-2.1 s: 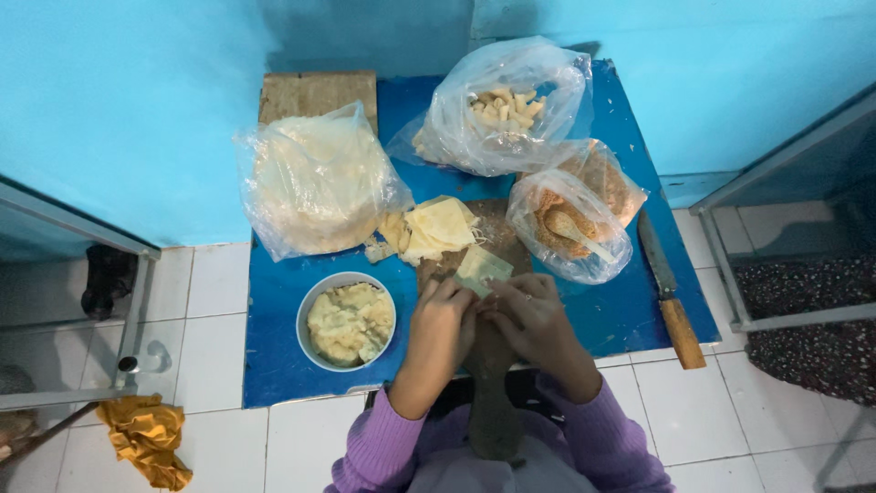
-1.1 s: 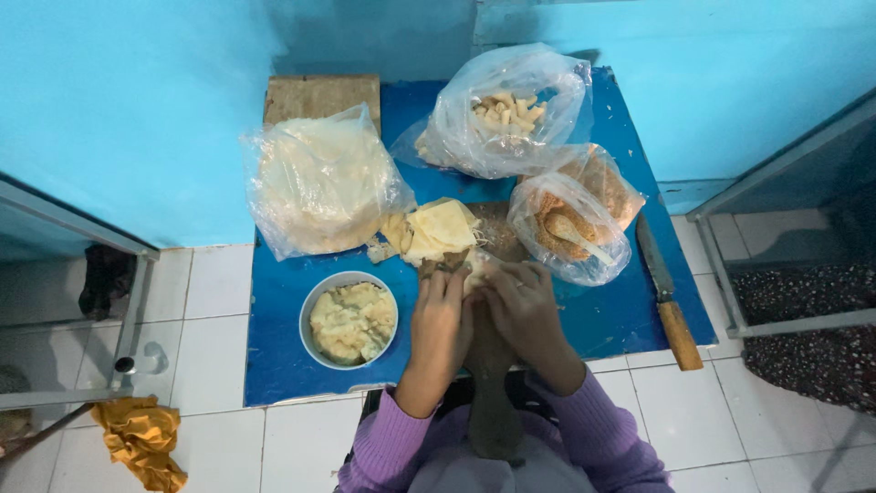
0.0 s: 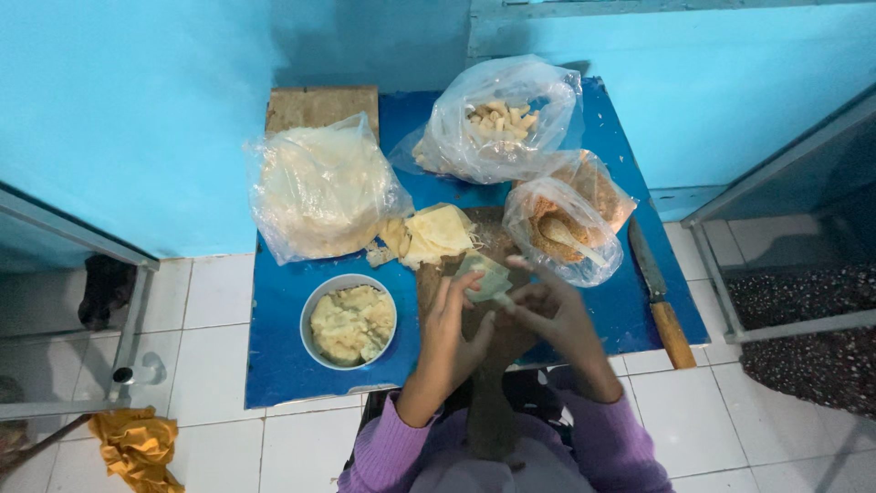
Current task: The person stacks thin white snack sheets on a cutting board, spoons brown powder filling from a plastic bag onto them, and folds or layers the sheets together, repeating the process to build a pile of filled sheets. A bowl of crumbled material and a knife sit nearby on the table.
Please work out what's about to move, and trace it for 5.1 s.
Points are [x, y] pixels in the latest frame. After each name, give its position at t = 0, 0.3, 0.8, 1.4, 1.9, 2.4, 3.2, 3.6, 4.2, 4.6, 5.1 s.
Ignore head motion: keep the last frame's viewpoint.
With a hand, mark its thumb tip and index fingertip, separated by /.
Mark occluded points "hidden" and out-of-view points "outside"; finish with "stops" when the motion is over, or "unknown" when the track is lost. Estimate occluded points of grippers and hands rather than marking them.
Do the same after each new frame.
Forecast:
white plastic spoon: [568, 238] [568, 238] [568, 239] [567, 242] [545, 272] [496, 309] [495, 311] [495, 313] [569, 240] stops
thin white snack sheet: [483, 275] [483, 275] [483, 275] [481, 285] [477, 300] stops
left hand: [490, 317]/[480, 273] [473, 303]/[462, 270] [471, 297]/[454, 284] [465, 305]/[456, 282] [457, 320]/[451, 298] [456, 316]/[449, 293] [453, 316]/[449, 297] [455, 315]/[451, 294] [467, 313]/[459, 287] [471, 322]/[466, 290] [477, 324]/[476, 308]
right hand: [511, 306]/[515, 259] [583, 231]/[632, 175] [584, 260]/[601, 236] [596, 250]/[608, 234] [597, 281]/[608, 262] [542, 337]/[551, 332] [544, 340]/[555, 331] [543, 344]/[551, 338] [580, 282]/[602, 256] [501, 323]/[507, 287] [504, 319]/[515, 276]

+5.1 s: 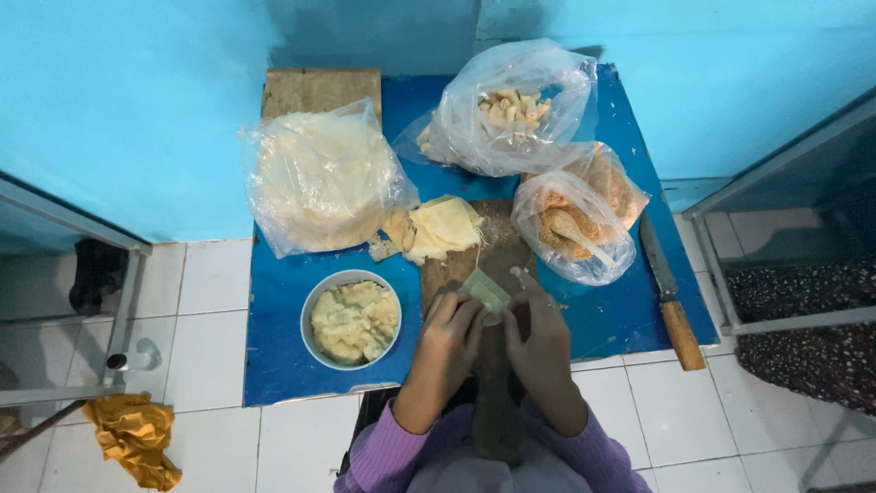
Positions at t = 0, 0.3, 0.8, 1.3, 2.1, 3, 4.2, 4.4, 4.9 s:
white plastic spoon: [578, 236] [578, 236] [578, 236] [578, 236] [590, 230] [501, 279] [584, 240] [577, 237] [577, 237]
right hand: [507, 314]/[520, 271] [498, 314]/[518, 269] [493, 327]/[505, 295] [495, 315]/[504, 278] [620, 251]/[630, 240] [539, 266]/[543, 259] [640, 236]/[644, 222] [625, 247]/[643, 221] [486, 318]/[486, 292]

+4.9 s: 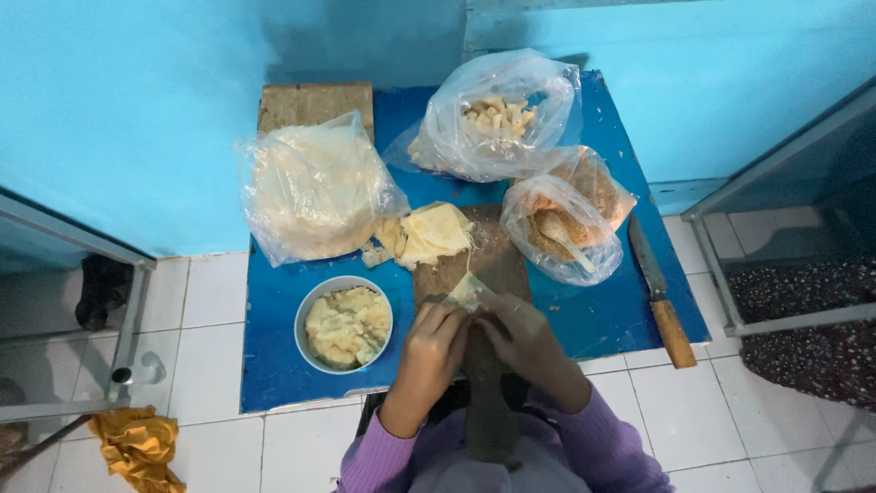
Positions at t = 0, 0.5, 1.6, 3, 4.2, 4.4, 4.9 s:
white plastic spoon: [564, 240] [564, 240] [564, 240] [564, 240] [566, 237] [573, 235] [514, 305]
thin white snack sheet: [468, 296] [466, 292] [469, 283] [508, 302] hidden hidden hidden
left hand: [464, 327]/[466, 313] [459, 321]/[461, 310] [461, 304]/[466, 293] [479, 313]/[463, 271] [464, 311]/[458, 293] [465, 316]/[457, 296] [457, 316]/[445, 304]
right hand: [482, 322]/[481, 296] [482, 309]/[473, 285] [482, 306]/[471, 276] [516, 308]/[515, 262] [591, 244]/[596, 232] [611, 245]/[622, 229] [567, 308]/[573, 289]

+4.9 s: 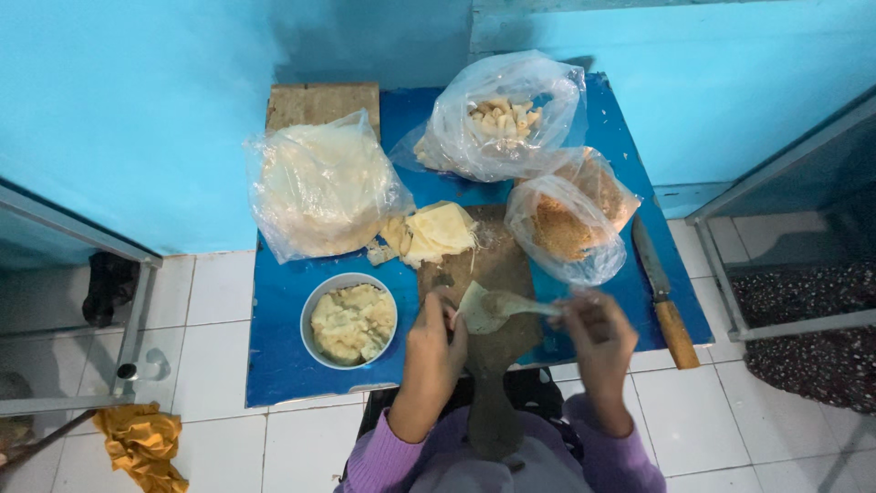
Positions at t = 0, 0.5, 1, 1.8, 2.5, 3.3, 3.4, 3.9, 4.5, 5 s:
white plastic spoon: [517, 305] [500, 316] [574, 241] stops
thin white snack sheet: [482, 308] [482, 307] [485, 308] [485, 306] [478, 298] [480, 296] [480, 294] [475, 295] [473, 282] [469, 275]
left hand: [460, 316]/[449, 303] [460, 311]/[446, 288] [473, 322]/[474, 313] [474, 330]/[478, 314] [475, 329]/[478, 316] [470, 317]/[470, 304] [469, 313]/[471, 305] [462, 323]/[473, 304] [468, 299]/[463, 292] [463, 295]/[457, 267]
right hand: [570, 309]/[576, 290] [545, 352]/[545, 344] [597, 269]/[610, 245] [508, 311]/[524, 264] [490, 333]/[497, 296] [492, 315]/[493, 289] [493, 312]/[495, 275] [489, 310]/[487, 270] [487, 301]/[478, 269] [477, 288]/[472, 247]

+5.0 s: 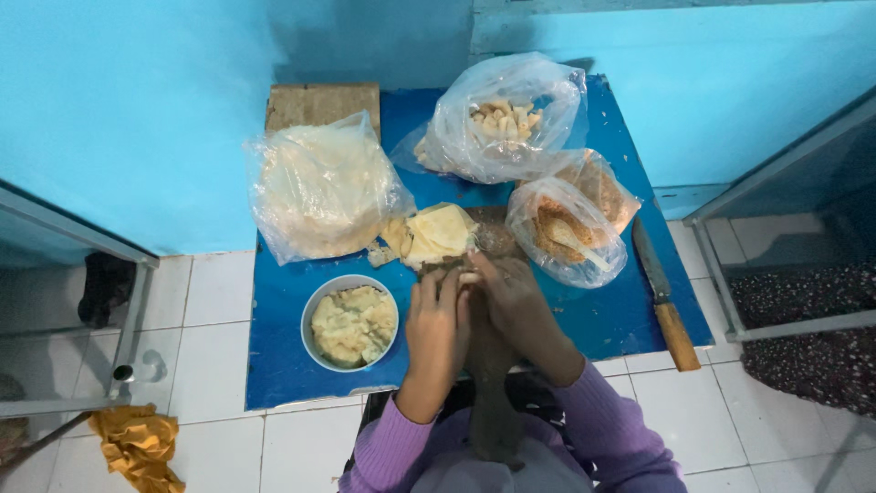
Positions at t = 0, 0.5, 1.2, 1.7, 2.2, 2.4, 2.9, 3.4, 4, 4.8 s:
thin white snack sheet: [469, 277] [563, 119] hidden hidden hidden hidden hidden hidden hidden hidden
stack of pale snack sheets: [441, 233] [441, 233] [436, 232] [452, 275] [449, 301] [454, 308] [451, 316] [451, 314] [452, 315] [456, 325]
thin white snack sheet: hidden hidden hidden hidden hidden [490, 297] [517, 249] [482, 262] stops
left hand: [463, 297]/[457, 269] [471, 303]/[462, 271] [469, 303]/[462, 284] [429, 296]/[444, 272] [452, 323]/[453, 294] [448, 326]/[449, 298] [437, 331]/[443, 305] [438, 337]/[445, 306] [459, 339]/[458, 311] [452, 336]/[454, 313]
right hand: [477, 289]/[473, 249] [563, 141]/[587, 62] [455, 232]/[436, 185] [470, 303]/[463, 277] [471, 324]/[478, 289] [483, 308]/[494, 267] [518, 251]/[525, 233] [471, 342]/[481, 312] [471, 337]/[467, 316] [488, 325]/[496, 281]

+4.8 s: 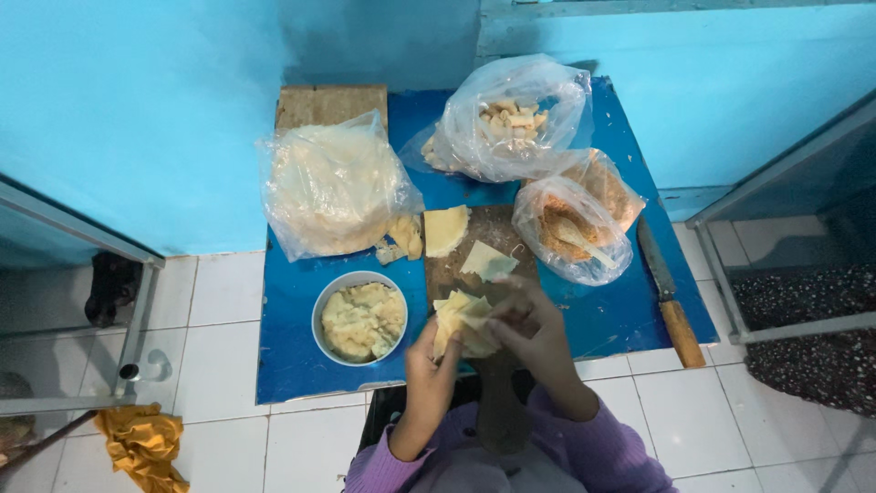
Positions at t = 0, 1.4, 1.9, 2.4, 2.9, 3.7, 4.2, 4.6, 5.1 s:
stack of pale snack sheets: [461, 323] [458, 330] [455, 334] [439, 332] [445, 330] [453, 322] [452, 331] [456, 335] [416, 337]
thin white snack sheet: [478, 314] [489, 278] stops
thin white snack sheet: hidden [476, 338] [498, 317] [486, 290] [499, 297] stops
thin white snack sheet: hidden hidden hidden hidden hidden hidden [479, 324] [477, 330] [525, 259]
left hand: [458, 334]/[459, 312] [451, 357]/[455, 323] [455, 348]/[454, 326] [435, 349]/[432, 328] [437, 348]/[435, 324] [442, 351]/[450, 327] [457, 347]/[454, 326] [465, 351]/[457, 326] [417, 351]/[410, 333]
right hand: [493, 323]/[501, 280] [477, 360]/[492, 327] [509, 314]/[519, 276] [505, 301]/[501, 285] [502, 329]/[504, 299] [463, 363]/[472, 334] [471, 363]/[492, 318] [486, 346]/[495, 309] [535, 285]/[545, 274]

